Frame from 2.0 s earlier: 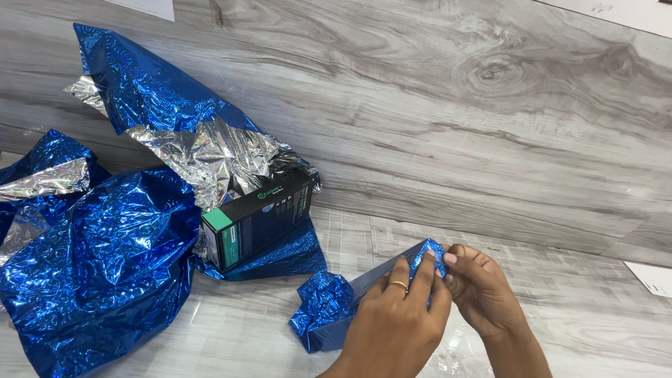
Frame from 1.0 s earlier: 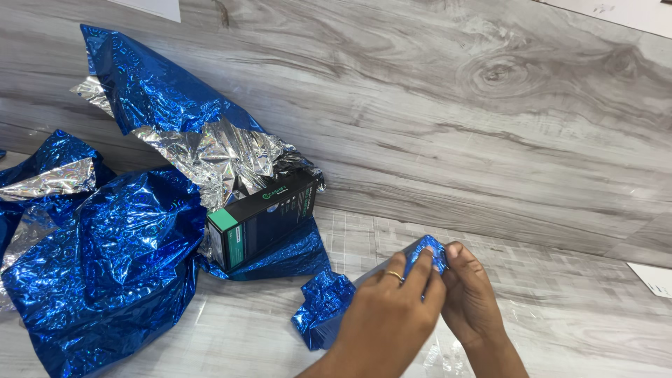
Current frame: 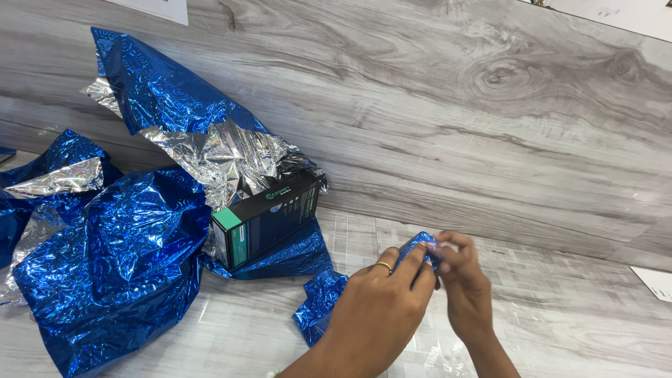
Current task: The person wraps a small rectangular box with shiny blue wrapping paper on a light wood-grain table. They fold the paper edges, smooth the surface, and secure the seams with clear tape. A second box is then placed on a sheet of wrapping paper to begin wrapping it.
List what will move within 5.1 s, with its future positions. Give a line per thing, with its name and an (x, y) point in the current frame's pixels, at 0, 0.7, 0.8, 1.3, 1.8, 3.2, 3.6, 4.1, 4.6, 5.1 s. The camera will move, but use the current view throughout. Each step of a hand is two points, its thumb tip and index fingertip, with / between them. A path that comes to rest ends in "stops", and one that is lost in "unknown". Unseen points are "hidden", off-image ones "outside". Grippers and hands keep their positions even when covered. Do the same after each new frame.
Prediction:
small box wrapped in shiny blue paper: (365, 288) (359, 279) (355, 271) (345, 278) (359, 270) (358, 278) (356, 287) stops
strip of clear tape: hidden hidden hidden (463, 315) (467, 323) (466, 319) (405, 245) (399, 254) (398, 255) (398, 264)
left hand: (414, 294)/(418, 267) (397, 273)/(406, 230) (397, 271)/(393, 227) (344, 306)/(379, 219) (372, 302)/(381, 216) (407, 274)/(405, 230) (371, 234)/(381, 233) (386, 256)/(371, 257) (386, 248)/(361, 254) (388, 242)/(368, 222)
right hand: (442, 264)/(427, 252) (402, 287)/(413, 256) (401, 277)/(397, 248) (474, 329)/(458, 309) (473, 331)/(468, 326) (474, 321)/(477, 319) (424, 246)/(423, 251) (416, 255)/(419, 262) (416, 258)/(420, 267) (416, 258)/(418, 269)

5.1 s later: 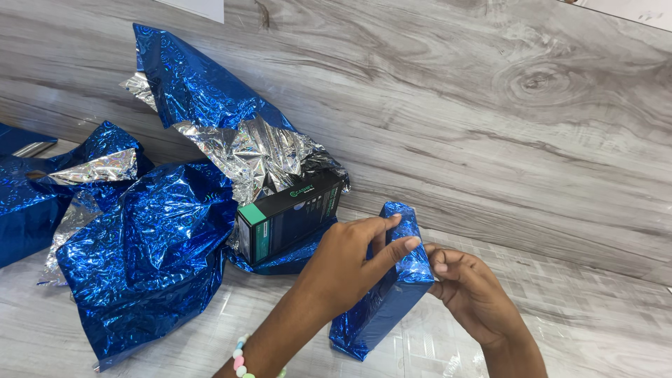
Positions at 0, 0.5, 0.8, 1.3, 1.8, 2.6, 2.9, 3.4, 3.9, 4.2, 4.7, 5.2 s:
small box wrapped in shiny blue paper: (382, 283) (380, 282) (377, 281) (378, 279) (379, 280) (375, 290) (373, 277) (408, 250) (403, 277) (408, 283) (413, 295) (423, 333)
left hand: (416, 243)/(395, 222) (403, 264)/(375, 249) (391, 267)/(380, 201) (387, 262)/(375, 215) (396, 257)/(367, 227) (364, 255)/(360, 236) (352, 231)/(362, 234) (389, 237)/(386, 213) (407, 260)/(403, 235) (402, 246)/(410, 235) (394, 229)/(399, 212) (416, 265)/(444, 275)
right hand: (441, 261)/(443, 272) (428, 271)/(409, 269) (412, 273)/(399, 262) (441, 249)/(409, 251) (404, 272)/(416, 239) (452, 244)/(450, 210) (409, 307)/(397, 245) (420, 290)/(419, 254) (436, 268)/(430, 243) (452, 255)/(446, 251) (498, 251)/(466, 265) (446, 272)/(417, 269)

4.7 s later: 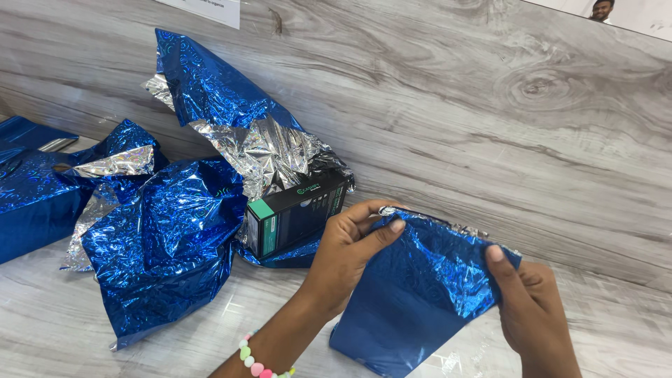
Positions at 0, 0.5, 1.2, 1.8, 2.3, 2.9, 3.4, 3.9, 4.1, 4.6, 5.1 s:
small box wrapped in shiny blue paper: (418, 294) (427, 331) (412, 281) (428, 274) (422, 275) (425, 272) (424, 282) (422, 285) (420, 286) stops
left hand: (401, 228)/(406, 212) (421, 260)/(447, 271) (414, 263)/(412, 228) (435, 226)/(437, 221) (434, 249)/(432, 222) (427, 244)/(428, 225) (434, 262)/(438, 230) (436, 268)/(425, 217) (440, 268)/(431, 220) (440, 269)/(433, 224) (440, 263)/(436, 229)
right hand: (503, 254)/(471, 267) (451, 274)/(423, 270) (450, 247)/(446, 237) (461, 240)/(468, 219) (447, 250)/(454, 228) (487, 266)/(481, 213) (464, 255)/(483, 222) (448, 264)/(470, 223) (458, 286)/(469, 224) (474, 291)/(439, 241) (447, 290)/(429, 246)

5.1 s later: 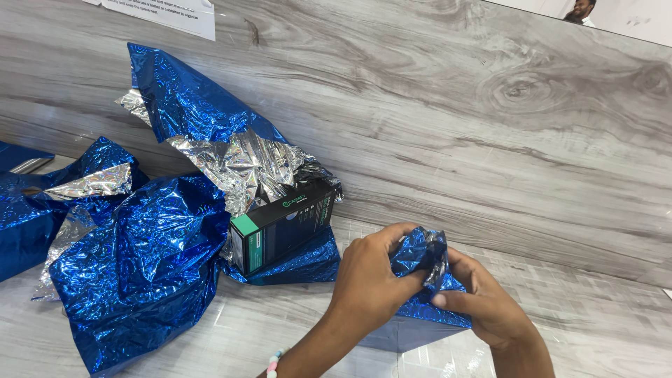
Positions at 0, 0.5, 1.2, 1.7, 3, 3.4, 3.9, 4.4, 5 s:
small box wrapped in shiny blue paper: (410, 301) (400, 302) (396, 296) (397, 292) (390, 284) (392, 282) (391, 284) (391, 288) (390, 290)
left hand: (427, 274)/(422, 239) (451, 281)/(416, 202) (429, 291)/(393, 199) (424, 274)/(404, 210) (398, 236)/(392, 204) (342, 191)/(370, 206) (363, 247)/(382, 261) (392, 276)/(398, 271) (408, 278)/(410, 271)
right hand: (436, 300)/(417, 255) (418, 303)/(402, 258) (424, 291)/(408, 247) (433, 268)/(419, 243) (415, 299)/(410, 260) (419, 289)/(416, 255) (418, 294)/(415, 261) (416, 297)/(416, 266) (440, 291)/(428, 262)

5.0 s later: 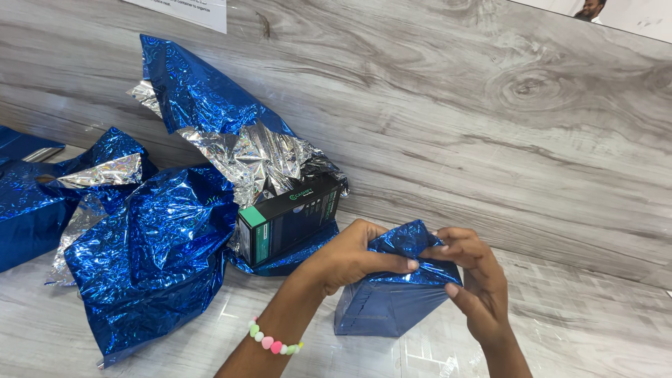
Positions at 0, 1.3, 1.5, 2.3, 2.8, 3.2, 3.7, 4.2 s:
small box wrapped in shiny blue paper: (395, 282) (390, 280) (393, 280) (402, 295) (401, 297) (403, 298) (402, 293) (401, 292)
left hand: (413, 271)/(415, 264) (406, 253)/(408, 252) (405, 254)/(407, 252) (419, 273)/(417, 279) (418, 282)/(420, 279) (419, 281)/(422, 278) (412, 269)/(431, 243) (399, 253)/(423, 241)
right hand: (445, 284)/(433, 255) (432, 271)/(416, 241) (466, 250)/(460, 212) (429, 279)/(424, 254) (427, 284)/(427, 256) (429, 282)/(424, 256) (441, 266)/(435, 249) (440, 268)/(426, 257)

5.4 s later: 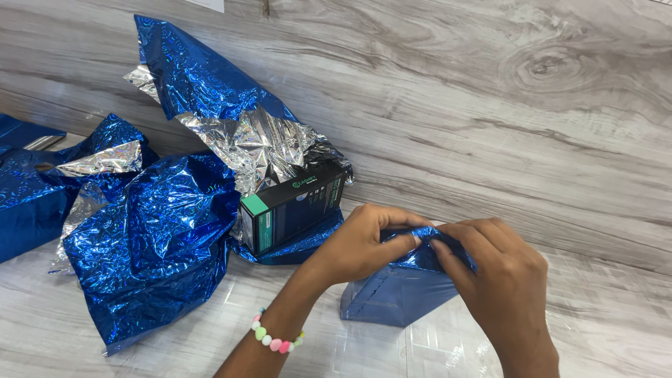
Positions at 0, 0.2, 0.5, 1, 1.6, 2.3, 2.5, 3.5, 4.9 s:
small box wrapped in shiny blue paper: (403, 279) (403, 279) (403, 280) (403, 278) (403, 275) (399, 271) (400, 271) (402, 271) (402, 263)
left hand: (418, 244)/(433, 227) (422, 255)/(426, 229) (438, 261)/(441, 226) (408, 239)/(417, 233) (405, 238)/(419, 233) (423, 266)/(433, 226) (419, 257)/(429, 221) (421, 259)/(429, 230) (404, 257)/(417, 224)
right hand: (436, 241)/(446, 230) (436, 240)/(444, 236) (441, 240)/(445, 239) (442, 243)/(437, 235) (425, 271)/(426, 237) (432, 254)/(430, 234) (436, 256)/(443, 226) (431, 257)/(438, 219) (507, 330)/(490, 317)

